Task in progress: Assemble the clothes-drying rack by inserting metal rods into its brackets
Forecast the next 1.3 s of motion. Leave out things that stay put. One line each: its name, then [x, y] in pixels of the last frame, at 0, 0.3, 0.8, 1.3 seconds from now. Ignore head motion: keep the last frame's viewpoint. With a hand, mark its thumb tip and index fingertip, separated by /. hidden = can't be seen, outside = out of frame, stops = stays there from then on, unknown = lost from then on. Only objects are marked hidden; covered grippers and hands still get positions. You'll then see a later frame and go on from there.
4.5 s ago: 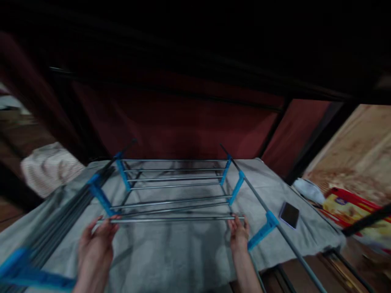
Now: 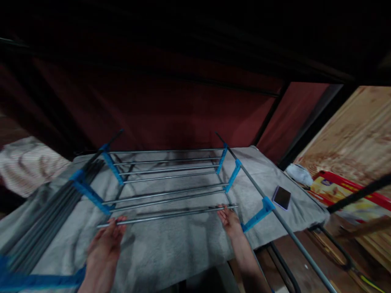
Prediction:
gray metal rod: [171, 215] [173, 211] [163, 206] [162, 207]
left hand: [119, 221]/[112, 226] [134, 205]/[130, 208] [136, 203]/[133, 202] [138, 202]/[134, 202]
right hand: [221, 203]/[225, 208] [222, 209]/[225, 208] [219, 212]/[221, 208] [219, 211]/[222, 209]

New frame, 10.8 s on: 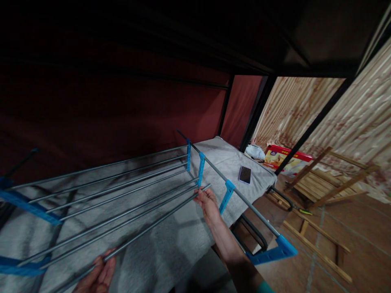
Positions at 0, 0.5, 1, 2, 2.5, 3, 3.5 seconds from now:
gray metal rod: [152, 225] [148, 231] [125, 232] [137, 219] [145, 227] [113, 202] [99, 209]
left hand: [106, 259]/[100, 257] [102, 256]/[101, 255] [105, 234]/[103, 235] [130, 233]/[134, 225] [138, 236]/[142, 229] [124, 208]/[122, 210] [112, 197]/[104, 204]
right hand: [198, 189]/[200, 191] [199, 194]/[204, 193] [198, 214]/[204, 210] [178, 209]/[179, 202] [182, 188]/[184, 185] [167, 196]/[167, 193] [171, 215]/[166, 223]

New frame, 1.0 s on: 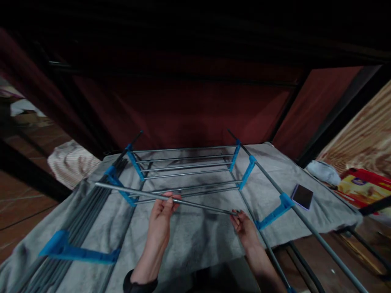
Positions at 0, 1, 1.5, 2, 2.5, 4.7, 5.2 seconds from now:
gray metal rod: [180, 202] [190, 196] [194, 204] [179, 176] [174, 178] [195, 195] [194, 195]
left hand: [175, 196]/[170, 197] [185, 204]/[187, 199] [188, 209]/[190, 205] [186, 183]/[183, 184] [183, 172]/[177, 175] unknown
right hand: [237, 214]/[242, 213] [223, 201]/[223, 195] [232, 183]/[231, 181] [219, 185]/[217, 183] [214, 203]/[209, 209] [235, 171]/[238, 174] [236, 171]/[239, 175]

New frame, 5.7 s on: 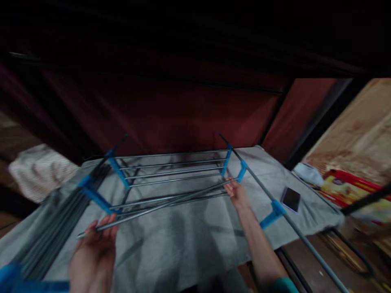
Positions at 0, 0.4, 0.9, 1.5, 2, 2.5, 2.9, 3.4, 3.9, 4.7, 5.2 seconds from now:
gray metal rod: [171, 203] [161, 193] [165, 190] [168, 190] [172, 191] [172, 194] [166, 198] [170, 188] stops
left hand: [104, 222]/[101, 219] [86, 202]/[87, 198] [103, 195]/[100, 191] [106, 192]/[105, 190] [110, 192]/[107, 192] [107, 193]/[113, 192] [116, 196]/[116, 197] [106, 205]/[97, 201] [107, 203]/[105, 195] [106, 203]/[106, 199] [110, 203]/[105, 206]

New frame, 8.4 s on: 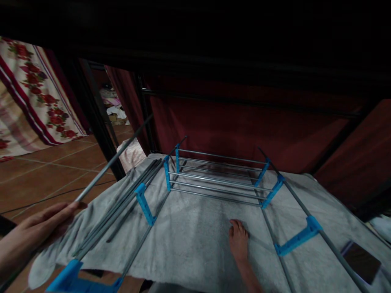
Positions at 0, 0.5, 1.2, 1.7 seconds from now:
gray metal rod: hidden hidden [199, 227] [212, 215]
right hand: [233, 228]/[228, 223] [232, 222]/[231, 221] [256, 216]/[259, 220] [253, 219]/[255, 224]

